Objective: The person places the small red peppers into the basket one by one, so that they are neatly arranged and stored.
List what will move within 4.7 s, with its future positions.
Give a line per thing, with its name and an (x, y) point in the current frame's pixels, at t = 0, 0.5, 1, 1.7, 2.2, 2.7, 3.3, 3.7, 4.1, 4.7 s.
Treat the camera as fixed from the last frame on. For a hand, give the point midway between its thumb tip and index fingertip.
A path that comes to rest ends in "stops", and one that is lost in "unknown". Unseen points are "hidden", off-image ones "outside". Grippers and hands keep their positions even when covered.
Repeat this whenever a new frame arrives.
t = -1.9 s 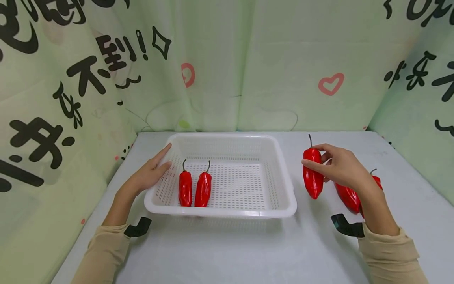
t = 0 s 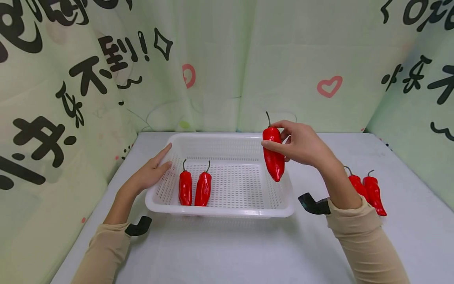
small red pepper: (274, 153) (256, 153) (243, 155) (230, 164) (224, 174) (220, 183) (212, 189) stops
right hand: (272, 139) (255, 139) (242, 142) (229, 154) (225, 165) (223, 175) (221, 181) (220, 180) (223, 175) (225, 161)

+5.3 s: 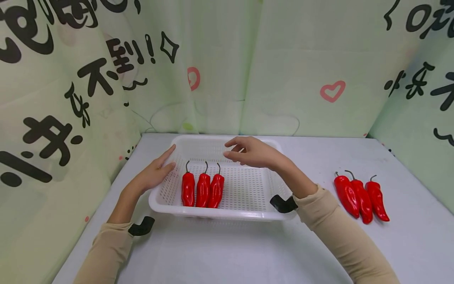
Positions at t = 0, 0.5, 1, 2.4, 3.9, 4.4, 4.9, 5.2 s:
right hand: (232, 153) (240, 154) (252, 160) (296, 162) (342, 168) (349, 177) (351, 180) (346, 182)

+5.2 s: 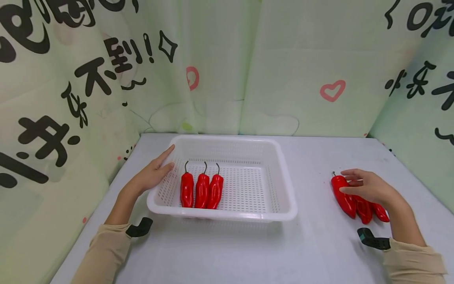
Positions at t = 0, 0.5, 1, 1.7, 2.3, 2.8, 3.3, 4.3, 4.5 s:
small red pepper: (343, 196) (339, 196) (338, 196) (338, 189) (335, 183) (330, 177) (324, 175) (300, 157) (293, 153)
right hand: (346, 182) (337, 185) (334, 185) (335, 176) (334, 170) (330, 164) (324, 161) (301, 142) (294, 137)

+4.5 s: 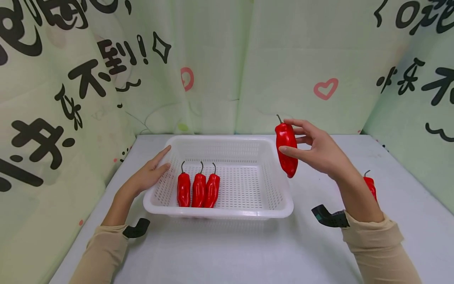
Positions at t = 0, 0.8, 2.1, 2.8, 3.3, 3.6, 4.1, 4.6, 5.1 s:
small red pepper: (287, 149) (266, 140) (239, 145) (227, 162) (224, 176) (224, 180) (224, 189) stops
right hand: (289, 135) (268, 126) (241, 133) (228, 152) (224, 165) (225, 170) (226, 179) stops

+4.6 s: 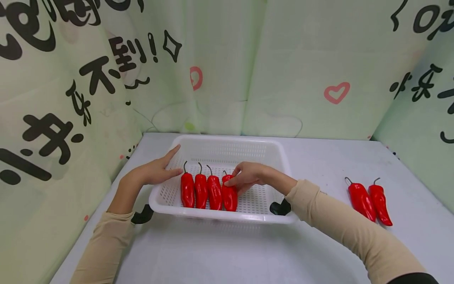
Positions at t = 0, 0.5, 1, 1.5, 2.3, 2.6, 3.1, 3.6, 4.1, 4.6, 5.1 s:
right hand: (235, 183) (235, 182) (235, 170) (240, 154) (262, 152) (274, 156) (295, 155) (316, 151) (345, 144) (367, 142) (372, 148)

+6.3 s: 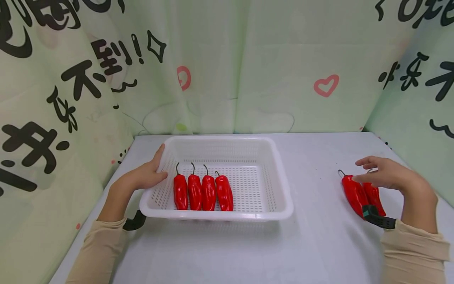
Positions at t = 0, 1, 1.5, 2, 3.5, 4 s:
small red pepper: (355, 195) (353, 194) (352, 194) (352, 194) (339, 163) (329, 160)

